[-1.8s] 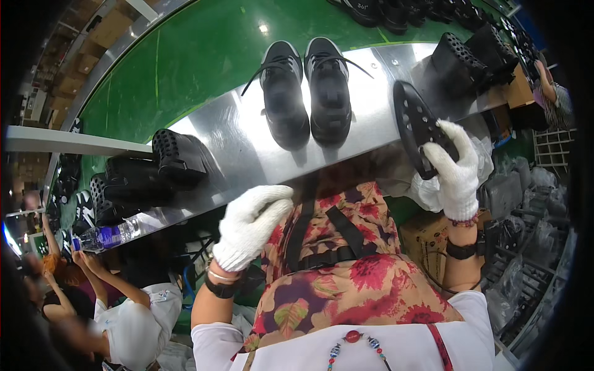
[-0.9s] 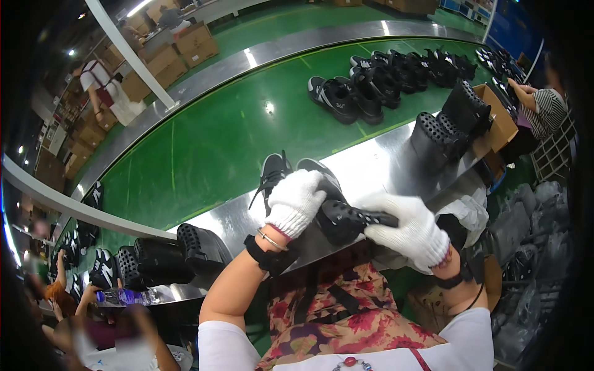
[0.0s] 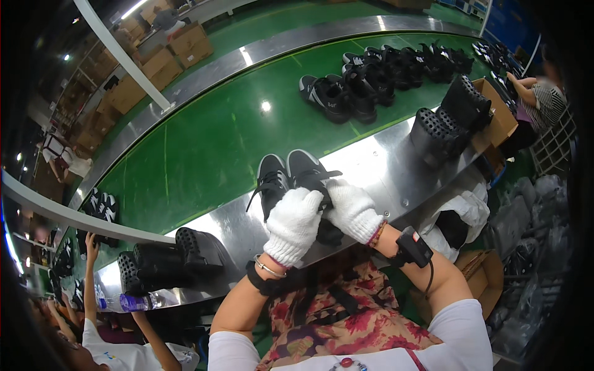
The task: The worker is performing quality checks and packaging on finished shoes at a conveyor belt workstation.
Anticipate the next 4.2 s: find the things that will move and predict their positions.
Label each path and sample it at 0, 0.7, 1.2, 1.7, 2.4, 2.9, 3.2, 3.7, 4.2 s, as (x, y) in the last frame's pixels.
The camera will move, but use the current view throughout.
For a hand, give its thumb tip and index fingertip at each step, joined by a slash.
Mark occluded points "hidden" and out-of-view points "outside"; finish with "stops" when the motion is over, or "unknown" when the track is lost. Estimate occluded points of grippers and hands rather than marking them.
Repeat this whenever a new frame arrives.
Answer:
black and grey sneaker: (313, 190) (315, 209) (310, 194) (317, 185) stops
black and grey sneaker: (272, 184) (272, 184) (272, 184) (272, 184) (272, 184) (279, 199) (276, 201) (262, 218) (271, 219)
black perforated insole: hidden hidden hidden (191, 251) (211, 271) (345, 219) (308, 236) (279, 227) hidden
left hand: (318, 208)/(318, 200) (296, 220)/(299, 209) (309, 214)/(310, 209) (214, 269)/(184, 259) (205, 269)/(188, 244) (273, 213)/(270, 186) (275, 215)/(271, 201) (264, 220)/(262, 209) (272, 224)/(269, 212)
right hand: (326, 205)/(327, 186) (341, 211)/(335, 205) (329, 211)/(326, 190) (212, 264)/(203, 249) (243, 288)/(229, 253) (356, 228)/(360, 203) (317, 237)/(325, 214) (274, 241)/(276, 215) (279, 230)/(286, 206)

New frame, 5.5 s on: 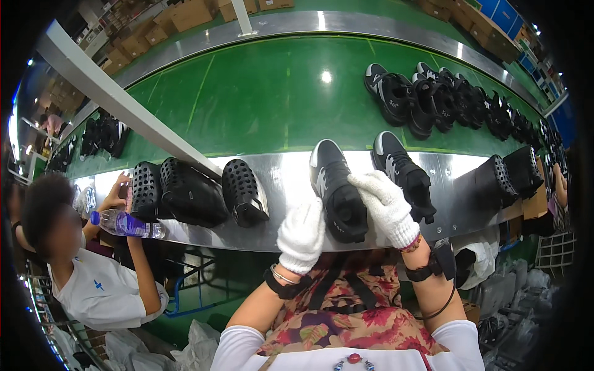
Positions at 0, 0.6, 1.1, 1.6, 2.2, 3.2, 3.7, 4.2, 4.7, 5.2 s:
black and grey sneaker: (404, 174) (393, 168) (290, 80) (291, 90) stops
black and grey sneaker: (339, 190) (352, 177) (261, 100) (248, 106) stops
black and grey sneaker: (420, 109) (420, 109) (420, 109) (405, 91) (393, 174) (393, 174) (386, 183) (387, 178) (387, 193) (385, 186)
black and grey sneaker: (388, 95) (388, 95) (388, 95) (376, 89) (358, 156) stops
black perforated insole: hidden hidden hidden hidden (510, 178) (374, 200) (411, 189) hidden hidden hidden
left hand: (318, 214)/(319, 198) (355, 204)/(334, 174) (321, 221)/(310, 201) (318, 223)/(313, 208) (325, 191)/(310, 173) (375, 181)/(359, 155) (387, 162)/(383, 138) (393, 160)/(398, 148) (385, 150)/(380, 153) (376, 195)/(384, 184)
right hand: (362, 192)/(351, 179) (382, 241)/(380, 206) (285, 115)/(286, 103) (385, 106)/(388, 95) (495, 192)/(495, 184) (384, 240)/(404, 203) (411, 198)/(420, 180) (384, 187)/(395, 165) (391, 188)/(386, 175) (424, 165)/(409, 162)

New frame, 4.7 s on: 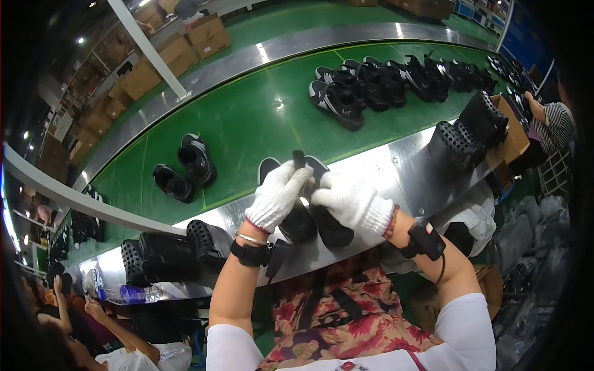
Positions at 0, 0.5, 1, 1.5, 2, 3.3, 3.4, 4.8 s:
black and grey sneaker: (327, 209) (327, 202) (323, 206) (315, 196) (327, 184) stops
black and grey sneaker: (283, 204) (283, 204) (283, 204) (283, 204) (283, 204) (283, 213) (274, 218) (275, 221)
black perforated insole: hidden hidden hidden (188, 249) (187, 244) (308, 244) (291, 240) hidden
left hand: (307, 172)/(307, 175) (317, 214)/(320, 202) (303, 219)/(307, 203) (246, 256)/(228, 242) (209, 273)/(189, 259) (286, 218)/(283, 206) (282, 217)/(278, 209) (284, 231)/(285, 217)
right hand: (327, 203)/(317, 194) (356, 168)/(344, 170) (339, 209)/(336, 207) (334, 201)/(321, 188) (221, 256)/(212, 244) (318, 242)/(324, 219) (296, 238)/(305, 216) (296, 225)/(298, 208)

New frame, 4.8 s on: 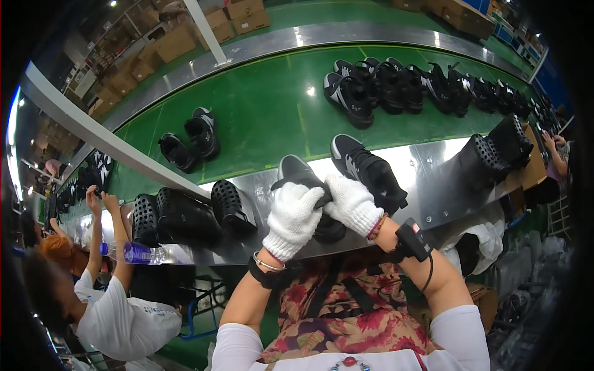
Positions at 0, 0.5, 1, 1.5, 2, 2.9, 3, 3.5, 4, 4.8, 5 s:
black and grey sneaker: (369, 173) (369, 173) (365, 161) (360, 162) (239, 123) (278, 135) stops
black and grey sneaker: (311, 197) (313, 199) (318, 197) (320, 171) (207, 157) hidden hidden hidden hidden (181, 158) (181, 158)
black and grey sneaker: (357, 82) (357, 82) (357, 82) (357, 82) (357, 82) (343, 102) (343, 129) (371, 186) (365, 191) stops
black and grey sneaker: (348, 100) (348, 100) (348, 100) (348, 100) (348, 100) (319, 106) (317, 126) (326, 191) stops
left hand: (318, 207)/(323, 193) (301, 222)/(295, 206) (301, 234)/(297, 215) (312, 187)/(296, 161) (287, 261)/(288, 250) (294, 218)/(289, 206) (282, 193)/(275, 183) (295, 217)/(285, 209) (333, 292)/(336, 289) (316, 307)/(324, 303) (316, 306)/(325, 302)
right hand: (328, 205)/(332, 189) (332, 191)/(324, 182) (360, 197)/(355, 184) (342, 213)/(341, 199) (239, 157)/(239, 150) (320, 115)/(321, 112) (307, 139)/(311, 139) (378, 239)/(379, 230) (395, 309)/(396, 311) (418, 336)/(411, 332) (428, 319)/(407, 329)

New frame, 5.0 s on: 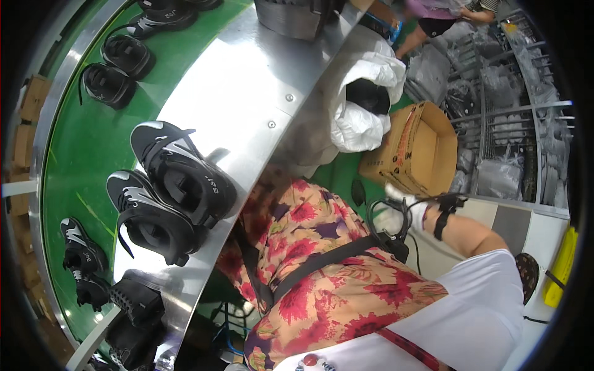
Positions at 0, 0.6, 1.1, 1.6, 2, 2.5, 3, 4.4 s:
black and grey sneaker: (183, 173) (183, 173) (183, 173) (166, 188) (161, 187) (161, 187) (161, 187) (172, 170)
black and grey sneaker: (154, 218) (154, 218) (154, 218) (143, 222) (147, 218) (138, 216) stops
black perforated insole: hidden hidden hidden outside outside outside (143, 287) hidden
left hand: (263, 307)/(267, 293) (260, 297)/(263, 283) (249, 298)/(243, 287) (191, 248)/(183, 242) (196, 247)/(182, 238) (198, 268)/(160, 261) (132, 252)/(115, 235) (177, 171)/(173, 162)
right hand: (386, 195)/(375, 216) (353, 189)/(349, 181) (305, 214)/(300, 209) (215, 228)/(196, 210) (337, 8)/outside outside (204, 272)/(165, 244) (184, 189)/(178, 148)

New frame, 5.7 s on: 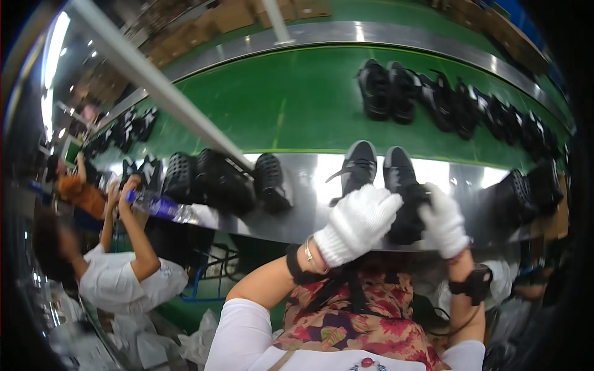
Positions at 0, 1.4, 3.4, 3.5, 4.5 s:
black and grey sneaker: (404, 193) (400, 176) (400, 176) (400, 176) (316, 104)
black and grey sneaker: (358, 172) (354, 183) (349, 199) (349, 199) (289, 119)
black perforated insole: (270, 181) (394, 220) hidden hidden hidden
left hand: (384, 216)/(393, 201) (349, 213)/(344, 191) (323, 220)/(319, 201) (324, 220)/(322, 201) (304, 130)/(277, 128)
right hand: (425, 204)/(425, 185) (400, 236)/(408, 207) (365, 197)/(361, 185) (365, 197)/(360, 186) (324, 131)/(319, 115)

